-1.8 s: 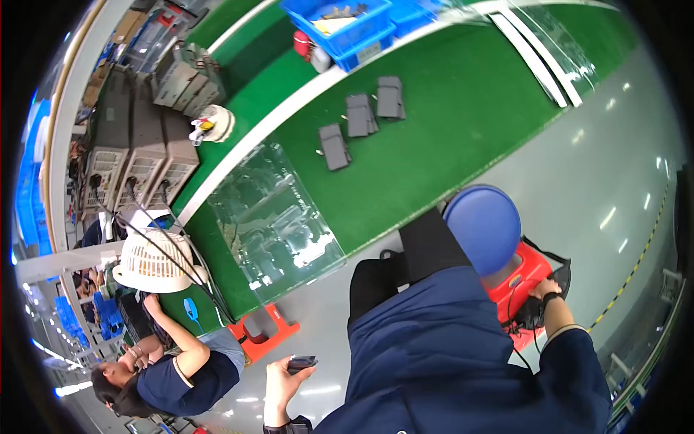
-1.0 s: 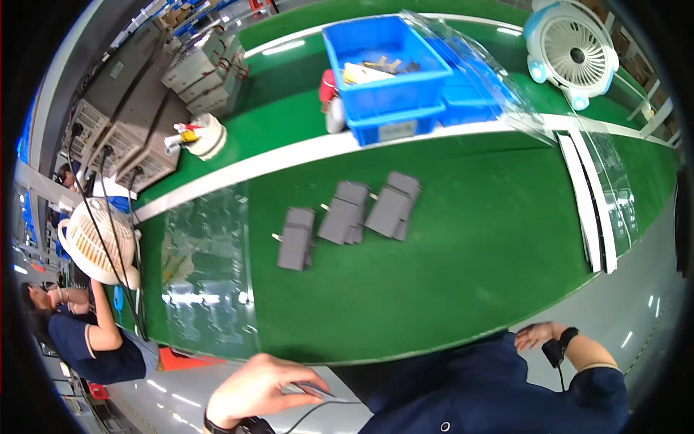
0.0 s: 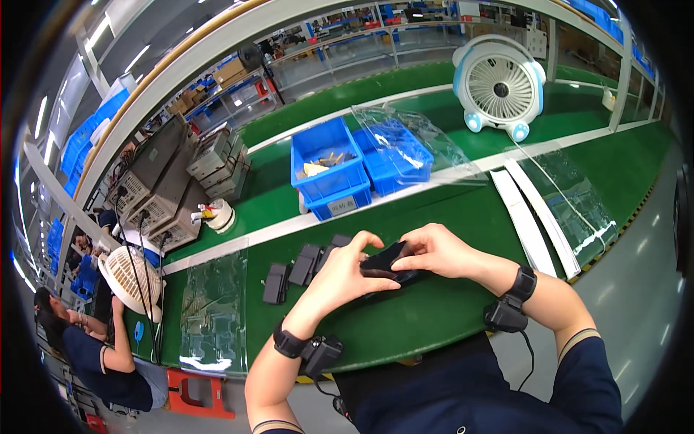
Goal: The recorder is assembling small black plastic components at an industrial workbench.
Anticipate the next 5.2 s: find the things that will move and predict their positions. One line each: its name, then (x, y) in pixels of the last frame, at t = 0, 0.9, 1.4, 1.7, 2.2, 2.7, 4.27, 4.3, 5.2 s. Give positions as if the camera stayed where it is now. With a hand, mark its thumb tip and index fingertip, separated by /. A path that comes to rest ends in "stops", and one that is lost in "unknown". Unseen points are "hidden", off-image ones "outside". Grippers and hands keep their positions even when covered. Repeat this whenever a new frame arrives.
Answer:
stack of dark film sheets: (387, 261) (392, 249) (389, 247) (389, 244) (396, 246) (386, 243) (408, 264) (407, 264) (411, 272)
stack of dark film sheets: hidden hidden hidden hidden hidden hidden (381, 241) (381, 241) (393, 232)
left hand: (392, 281)/(379, 245) (384, 264)/(377, 252) (381, 260)/(370, 235) (382, 260)/(371, 233) (372, 253)/(372, 240) (377, 256)/(374, 237) (389, 278)/(390, 270) (389, 278)/(392, 271) (392, 295)/(398, 288)
right hand: (394, 272)/(392, 262) (395, 257)/(394, 199) (397, 259)/(388, 206) (398, 254)/(395, 207) (398, 257)/(395, 236) (396, 262)/(383, 249) (401, 240)/(401, 242) (401, 241)/(401, 243) (412, 233)/(412, 232)

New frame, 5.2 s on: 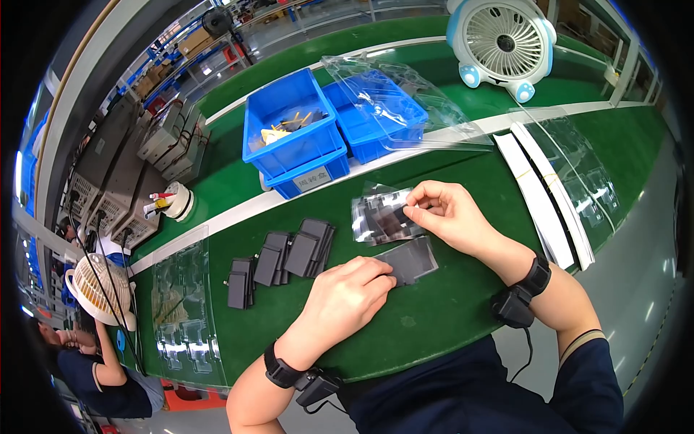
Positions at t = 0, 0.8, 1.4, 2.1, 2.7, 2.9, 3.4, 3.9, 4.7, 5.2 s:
stack of dark film sheets: (404, 261) (403, 258) (383, 237) (391, 232) (390, 234) (390, 234) (391, 233) (393, 233) (404, 228) (405, 229)
stack of dark film sheets: (383, 216) (383, 210) (382, 201) stops
left hand: (383, 290)/(390, 283) (376, 283)/(388, 274) (364, 265)/(372, 258) (377, 271)/(380, 247) (385, 280)/(386, 247) (383, 278)/(385, 250) (381, 277)/(384, 250) (383, 267)/(382, 239) (403, 252)/(405, 231) (405, 252)/(406, 238)
right hand: (405, 213)/(405, 210) (416, 199)/(413, 179) (409, 260)/(387, 213) (415, 237)/(394, 196) (418, 238)/(408, 213) (421, 238)/(410, 218) (419, 231)/(413, 224) (418, 225)/(422, 219) (423, 226)/(430, 216) (432, 253)/(427, 232)

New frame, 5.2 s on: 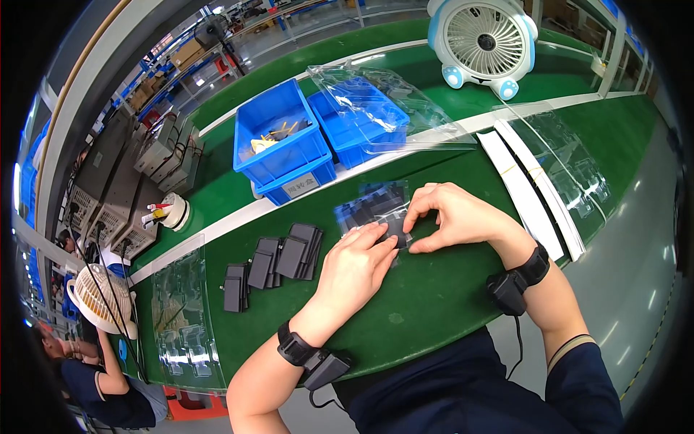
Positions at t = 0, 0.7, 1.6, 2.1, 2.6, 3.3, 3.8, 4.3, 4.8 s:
small dark film strip: hidden hidden (402, 217) (409, 194) (411, 200) (391, 215) (411, 245) (426, 193) (434, 187)
left hand: (392, 253)/(392, 238) (391, 251)/(392, 238) (387, 253)/(390, 247) (385, 254)/(390, 245) (387, 260)/(406, 237) (383, 234)/(377, 215) (401, 264)/(394, 274) (361, 241)/(357, 239) (366, 263)/(363, 237)
right hand: (417, 252)/(411, 232) (409, 240)/(404, 236) (399, 216)/(400, 217) (408, 186)/(409, 191) (412, 183)/(413, 188) (398, 207)/(393, 208) (424, 233)/(420, 232) (435, 192)/(442, 182) (439, 187)/(447, 180)

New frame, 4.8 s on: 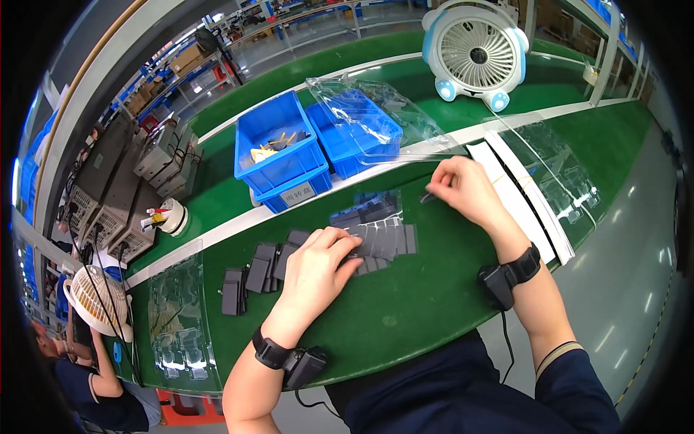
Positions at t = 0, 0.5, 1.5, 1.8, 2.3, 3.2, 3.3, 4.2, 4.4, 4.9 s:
stack of dark film sheets: (378, 241) (380, 223) (373, 216) stops
black L-shaped component: (233, 292) (233, 292) (233, 292) (232, 294) (232, 286) (341, 292) (341, 292) (323, 267) (338, 274) (360, 290)
left hand: (362, 269)/(358, 244) (351, 255)/(359, 216) (247, 232)/(244, 225) (247, 288)/(222, 264) (244, 290)/(228, 270) (339, 301)/(336, 280) (337, 297)/(334, 278) (322, 276)/(314, 259) (332, 282)/(325, 262) (359, 308)/(351, 272)
right hand: (432, 197)/(440, 190) (405, 243)/(406, 215) (396, 220)/(409, 216) (368, 193)/(382, 203) (350, 242)/(367, 243) (353, 277)/(349, 277) (351, 275)/(346, 274) (352, 253)/(337, 253) (351, 247)/(342, 250) (372, 284)/(368, 277)

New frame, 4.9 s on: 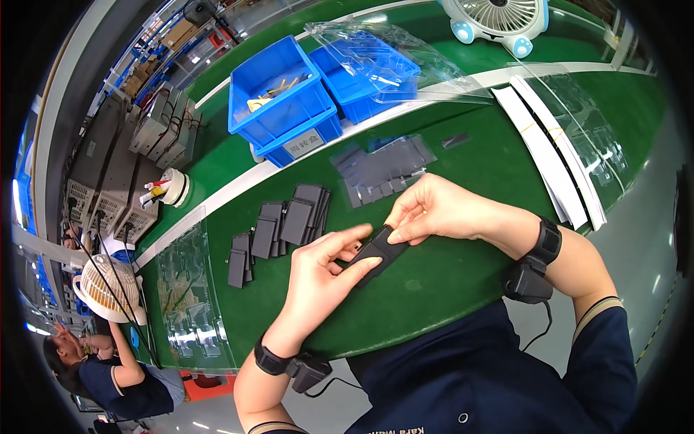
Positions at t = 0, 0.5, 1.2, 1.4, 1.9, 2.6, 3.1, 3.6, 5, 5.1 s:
black L-shaped component: (378, 253) (379, 243) (378, 252) (374, 253) (385, 273) (405, 289) (403, 291) (404, 290) (413, 298) (413, 298)
rubber-banded bundle of label strips: (566, 149) (566, 149) (566, 149) (566, 149) (566, 149) (566, 149) (566, 149) (566, 149) (549, 126) (550, 124)
left hand: (378, 271)/(368, 230) (374, 268)/(368, 227) (369, 250)/(367, 231) (360, 243)/(364, 235) (357, 254)/(348, 213) (380, 321)/(393, 281) unknown
right hand: (391, 244)/(387, 236) (399, 229)/(393, 211) (390, 251)/(382, 235) (386, 254)/(379, 237) (404, 280)/(390, 259) (441, 318)/(418, 294) (438, 317)/(410, 294) (430, 316)/(411, 280) (564, 173)/(569, 151) (567, 169)/(570, 142)

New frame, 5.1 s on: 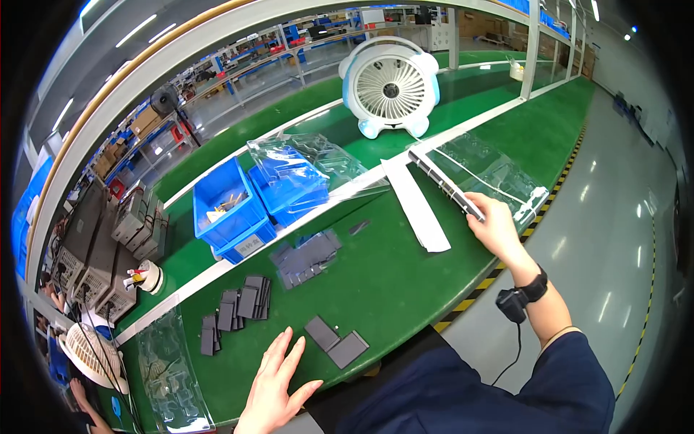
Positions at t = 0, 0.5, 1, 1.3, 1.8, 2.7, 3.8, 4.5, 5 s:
rubber-banded bundle of label strips: (447, 186) (356, 261) (263, 326) (258, 339) (266, 339) (255, 347) (255, 338) stops
left hand: (320, 387)/(300, 339) (305, 343)/(271, 287) (282, 341)/(248, 297) (268, 341)/(234, 295) (273, 347)/(234, 295) (263, 359)/(215, 297) (241, 345)/(230, 324) (271, 353)/(234, 302) (270, 350)/(236, 302)
right hand: (470, 216)/(467, 194) (407, 287)/(376, 266) (347, 353)/(329, 332) (347, 336)/(320, 334) (340, 341)/(318, 333) (351, 368)/(330, 345) (347, 317)/(345, 347) (344, 327)/(336, 340) (348, 329)/(323, 331)

